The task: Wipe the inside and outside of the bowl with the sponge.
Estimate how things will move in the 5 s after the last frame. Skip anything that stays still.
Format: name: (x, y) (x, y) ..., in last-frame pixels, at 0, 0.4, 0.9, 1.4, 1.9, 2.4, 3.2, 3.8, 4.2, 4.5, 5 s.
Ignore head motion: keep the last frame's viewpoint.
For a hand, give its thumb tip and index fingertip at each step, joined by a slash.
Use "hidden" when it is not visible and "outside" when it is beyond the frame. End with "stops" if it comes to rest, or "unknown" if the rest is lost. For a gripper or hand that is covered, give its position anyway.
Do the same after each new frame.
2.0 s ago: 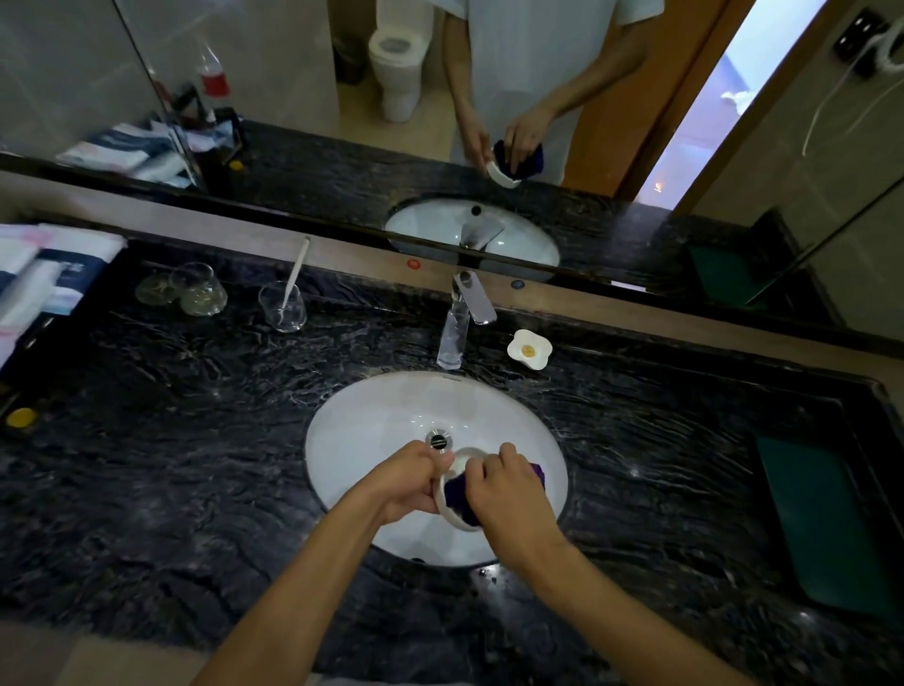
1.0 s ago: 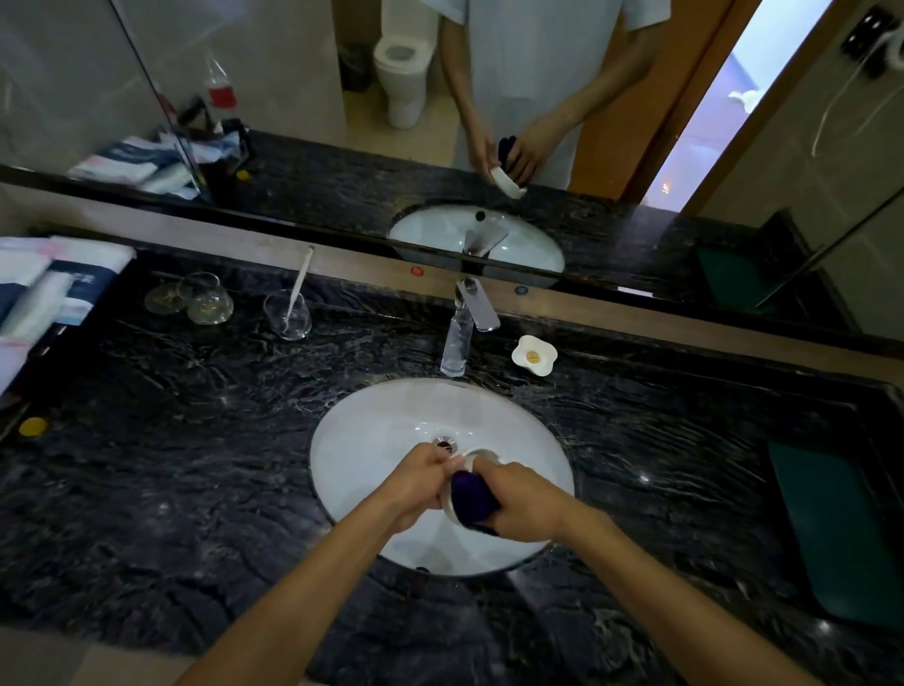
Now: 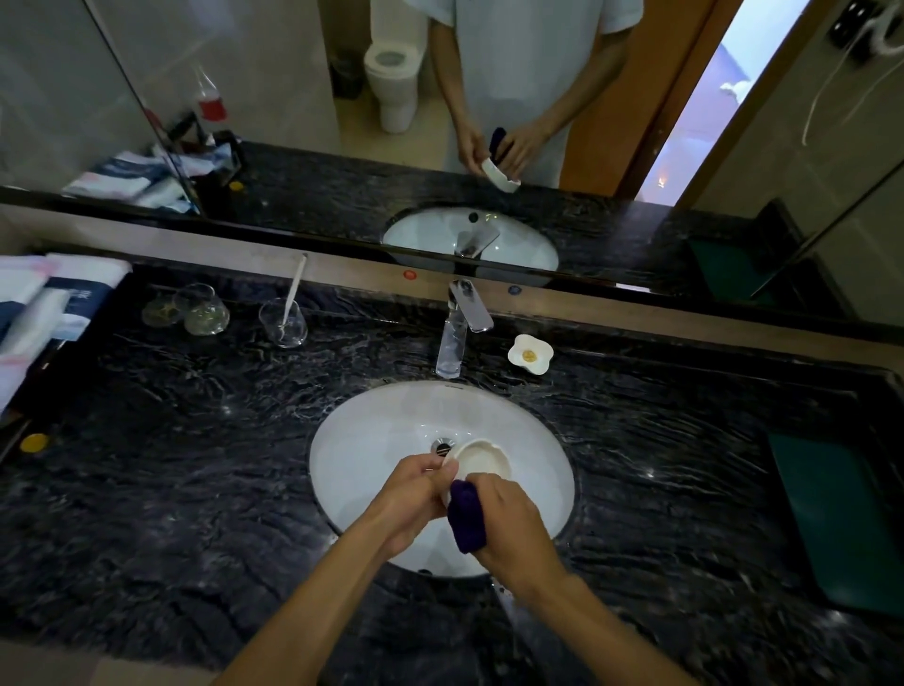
small white bowl: (476, 472) (466, 474) (466, 494) (469, 485) (460, 504) (476, 466) (470, 474) (463, 486) (472, 506) (487, 514) (490, 499)
dark purple sponge cloth: (468, 515) (482, 502) (476, 514) (485, 493) (482, 524) (466, 494) (466, 495) (476, 491) (552, 446) (497, 441) (527, 462)
left hand: (458, 465)/(465, 479) (464, 445)/(476, 466) (464, 458)/(483, 485) (469, 458)/(481, 477) (468, 460)/(493, 479) (463, 456)/(472, 476) (459, 443)/(479, 472) (464, 471)/(477, 491) (456, 482)/(467, 495) (473, 490)/(481, 502) (469, 484)/(486, 492)
right hand: (461, 529)/(461, 490) (462, 541)/(467, 477) (446, 549)/(465, 494) (446, 531)/(479, 488) (468, 558)/(459, 501) (436, 515)/(457, 484) (446, 525)/(458, 484) (434, 525)/(466, 486) (527, 434)/(541, 421) (479, 462)/(487, 437) (514, 486)/(523, 455)

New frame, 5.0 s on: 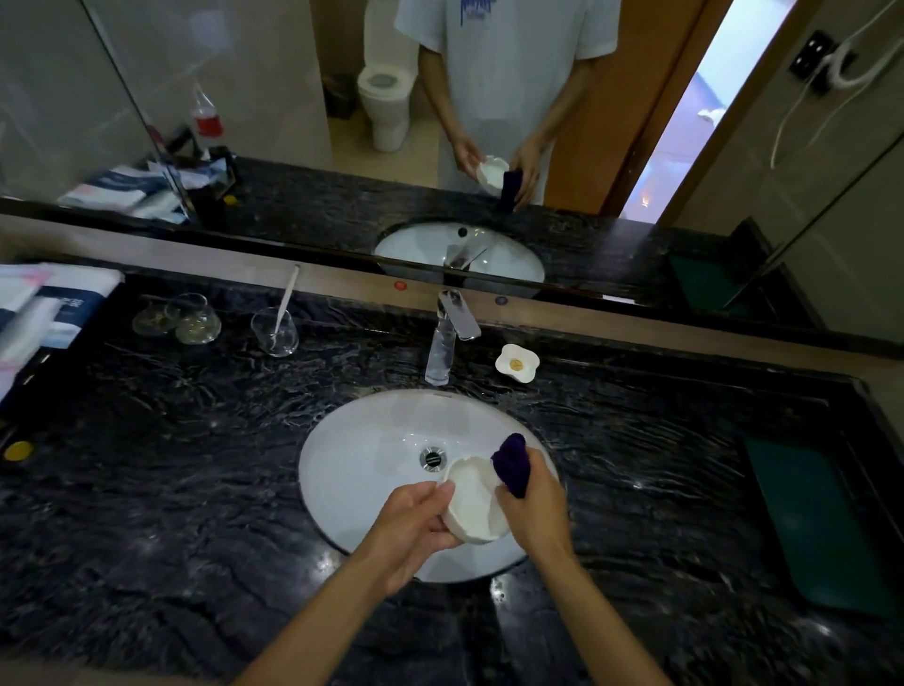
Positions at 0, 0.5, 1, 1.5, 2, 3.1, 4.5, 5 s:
small white bowl: (476, 499) (483, 522) (474, 487) (488, 505) (482, 468) (483, 478) (478, 472) (465, 469)
dark purple sponge cloth: (513, 464) (482, 458) (516, 457) (501, 451) (531, 448) (539, 471) (524, 501) (498, 514)
left hand: (455, 484)/(473, 492) (463, 491)/(478, 510) (449, 483)/(466, 493) (467, 484)/(478, 503) (464, 472)/(478, 484) (457, 475)/(458, 483) (440, 472)/(456, 481) (434, 477)/(451, 485)
right hand: (500, 488)/(509, 458) (483, 487)/(475, 451) (496, 478)/(504, 446) (499, 473)/(488, 435) (511, 468)/(522, 430) (533, 453)/(519, 438) (539, 467)/(503, 460) (522, 479)/(484, 476)

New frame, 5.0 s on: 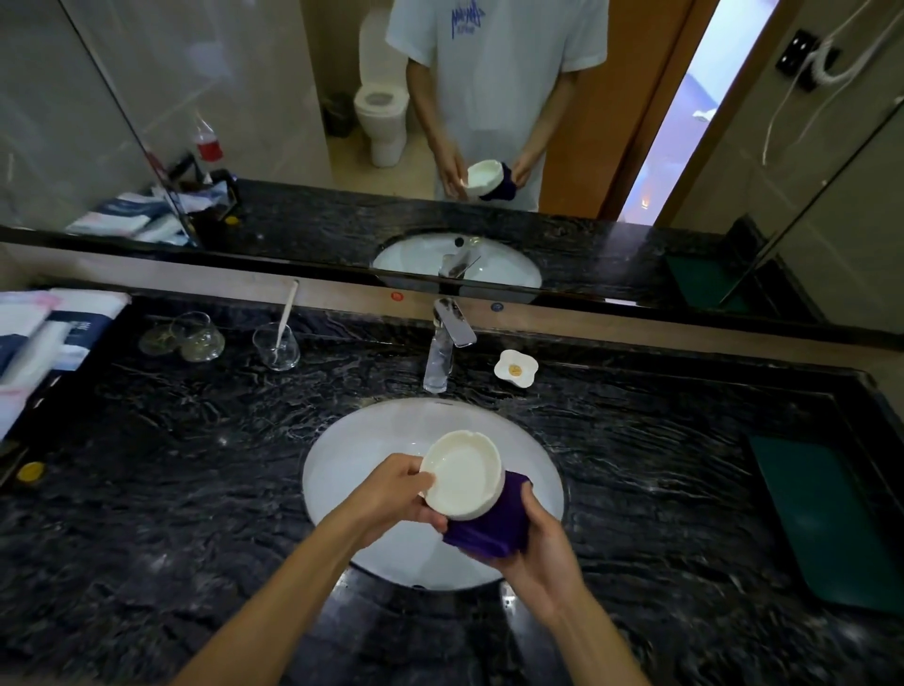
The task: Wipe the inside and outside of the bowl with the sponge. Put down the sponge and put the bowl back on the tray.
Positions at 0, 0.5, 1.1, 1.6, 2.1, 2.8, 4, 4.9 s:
small white bowl: (462, 474) (446, 478) (484, 495) (493, 497) (507, 491) (518, 501) (849, 524) (843, 515)
dark purple sponge cloth: (493, 516) (588, 521) (713, 515) (723, 516) stops
left hand: (431, 483)/(449, 490) (425, 491)/(432, 491) (469, 508)/(477, 516) (480, 511)/(487, 520) (493, 502)/(497, 503) (493, 503)/(499, 499) (819, 517)/(822, 495) (825, 505)/(817, 486)
right hand: (518, 481)/(482, 480) (601, 515)/(578, 500) (722, 504)/(727, 501) (745, 515)/(760, 513) (626, 463)/(619, 456) (547, 496)/(537, 477) (880, 535)/(865, 506) (875, 528)/(861, 514)

